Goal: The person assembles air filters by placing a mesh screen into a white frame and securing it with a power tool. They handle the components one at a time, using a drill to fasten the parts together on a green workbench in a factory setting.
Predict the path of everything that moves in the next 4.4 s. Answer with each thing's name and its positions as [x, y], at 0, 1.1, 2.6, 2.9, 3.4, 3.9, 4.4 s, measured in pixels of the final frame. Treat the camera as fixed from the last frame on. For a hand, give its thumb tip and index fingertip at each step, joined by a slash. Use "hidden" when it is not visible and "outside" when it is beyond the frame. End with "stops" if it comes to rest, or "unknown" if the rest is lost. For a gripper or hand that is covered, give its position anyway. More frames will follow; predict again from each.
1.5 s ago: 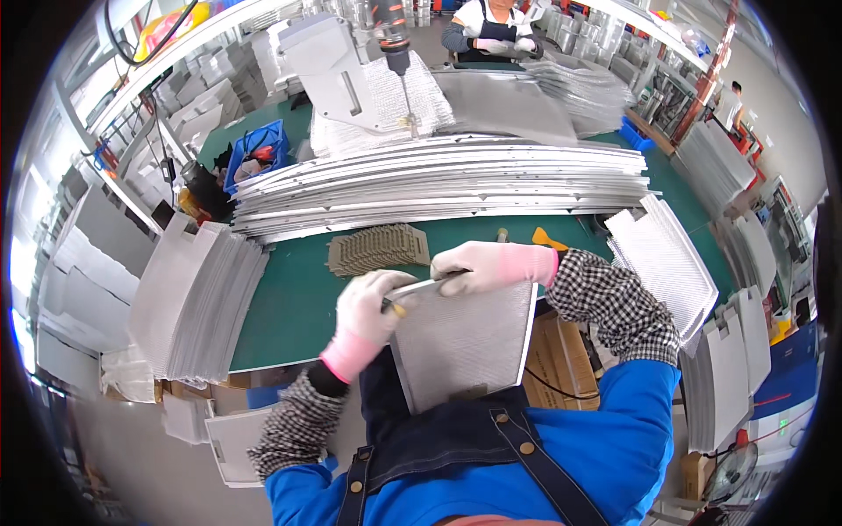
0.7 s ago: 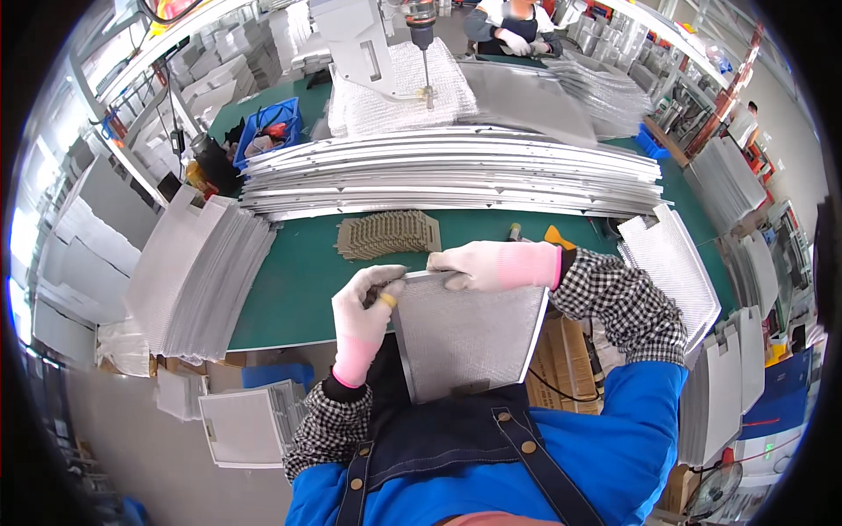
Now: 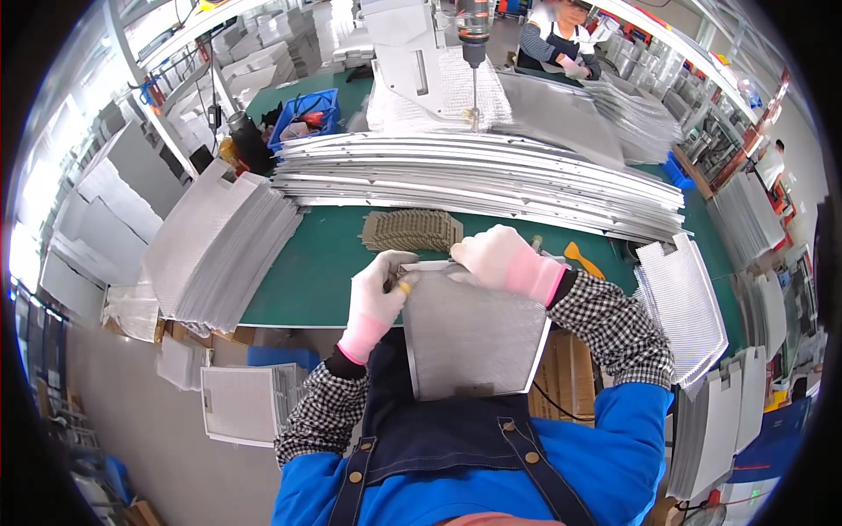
framed metal mesh filter: [474, 334] [462, 343] [471, 335] [466, 344] [481, 347] [378, 246] [338, 242]
small mallet with yellow and black head: [537, 245] [537, 245] [537, 245] [537, 245] [537, 245] [540, 247] [478, 238]
left hand: [415, 277]/[411, 260] [403, 295]/[405, 291] [430, 281]/[426, 277] [428, 298]/[413, 301] [431, 274]/[436, 272] [443, 209]/[439, 196] [454, 219]/[429, 198]
right hand: [453, 273]/[452, 250] [432, 293]/[412, 270] [444, 284]/[431, 261] [443, 299]/[422, 273] [449, 302]/[446, 267] [544, 254]/[549, 251] [484, 226]/[471, 246]

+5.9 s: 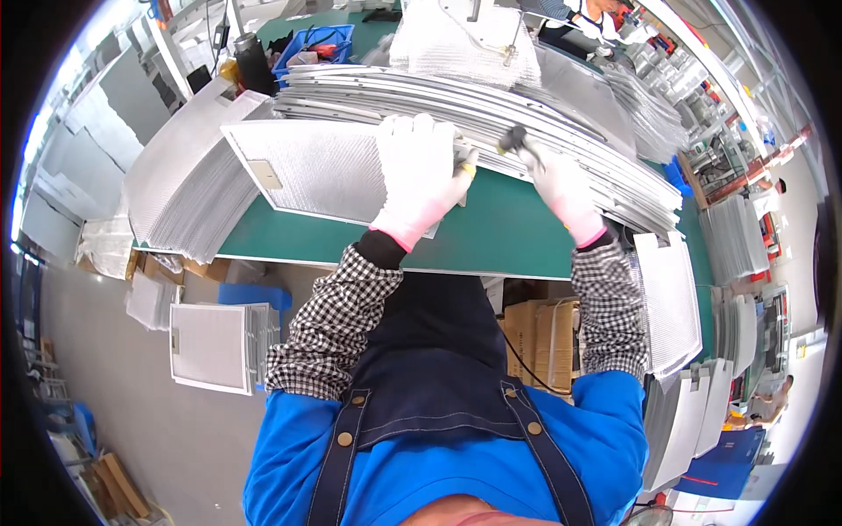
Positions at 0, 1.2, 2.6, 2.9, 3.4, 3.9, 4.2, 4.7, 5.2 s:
framed metal mesh filter: [339, 171] [355, 165] [343, 166] [341, 167] [321, 227] [324, 213] [353, 163] [341, 165] [360, 158]
small mallet with yellow and black head: [533, 158] [520, 239] [506, 175] [493, 138] [536, 202] [556, 215] stops
yellow plastic scraper: hidden [493, 162] [559, 217] stops
power drill with gray screw feeder: [493, 16] [493, 16] [493, 16] [493, 16] [493, 16] [497, 36] [498, 51] [459, 51] [589, 99]
left hand: [468, 153]/[454, 136] [477, 159]/[454, 135] [467, 159]/[450, 139] [468, 161]/[450, 146] [432, 267]/[414, 263] [429, 255]/[411, 240] [477, 169]/[466, 148] [470, 173]/[470, 145] [483, 179]/[478, 168]
right hand: [525, 157]/[520, 143] [518, 160]/[506, 143] [503, 180]/[495, 191] [516, 156]/[500, 128] [539, 208]/[537, 193] outside outside outside outside

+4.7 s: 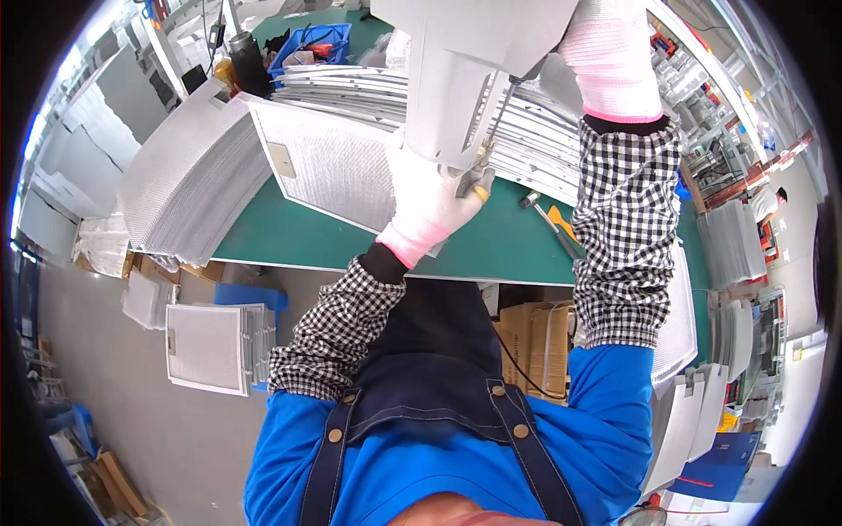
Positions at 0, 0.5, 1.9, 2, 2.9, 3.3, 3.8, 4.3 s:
framed metal mesh filter: [347, 168] [367, 161] [337, 242] [358, 248] [442, 265] [475, 280] [471, 285] [475, 290]
power drill with gray screw feeder: [480, 59] [610, 114] [583, 90] [577, 98] [550, 127] [500, 111] [512, 130] [484, 132]
left hand: [480, 181]/[480, 153] [492, 188]/[488, 176] [221, 240]/[228, 227] [238, 216]/[248, 205] [365, 198]/[375, 201] [466, 241]/[467, 209] [444, 253]/[437, 246] [457, 262]/[447, 240]
right hand: outside outside [646, 17]/[619, 2] [658, 21]/outside [649, 2]/outside outside/[559, 1] [614, 1]/[577, 16] outside/[546, 15]

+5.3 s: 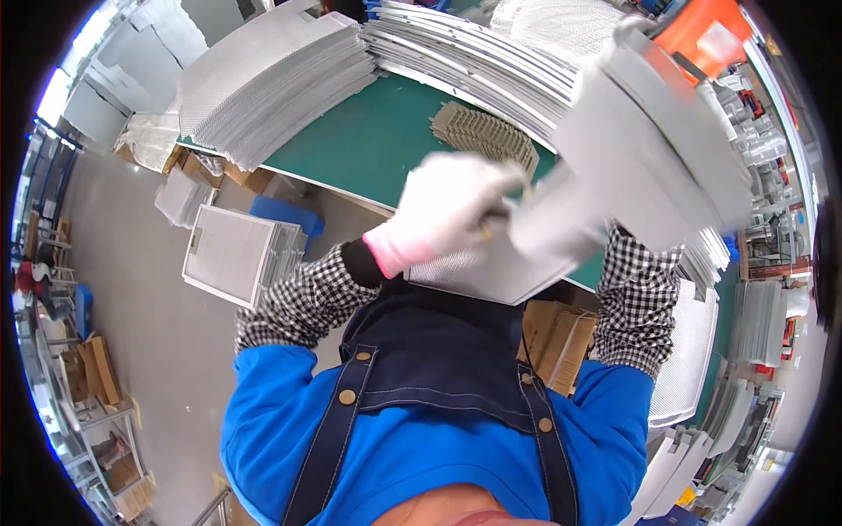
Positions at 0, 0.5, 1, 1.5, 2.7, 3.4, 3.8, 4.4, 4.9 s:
framed metal mesh filter: [484, 270] [463, 160] [368, 139] [344, 109] [480, 193] [473, 199] [468, 208] [400, 152] [370, 141]
small mallet with yellow and black head: [611, 234] [611, 234] [611, 234] [611, 234] [637, 193] [437, 127] [572, 124] [648, 132] [625, 84]
power drill with gray screw feeder: [645, 145] [651, 110] [654, 74] [668, 30] stops
left hand: [485, 207]/[490, 174] [374, 174]/[387, 178] [262, 152]/[292, 133] [250, 144]/[265, 129] [392, 111]/[375, 113] [412, 109]/[385, 113] [396, 151]/[407, 138] [496, 101]/[503, 66] [518, 127]/[504, 81]

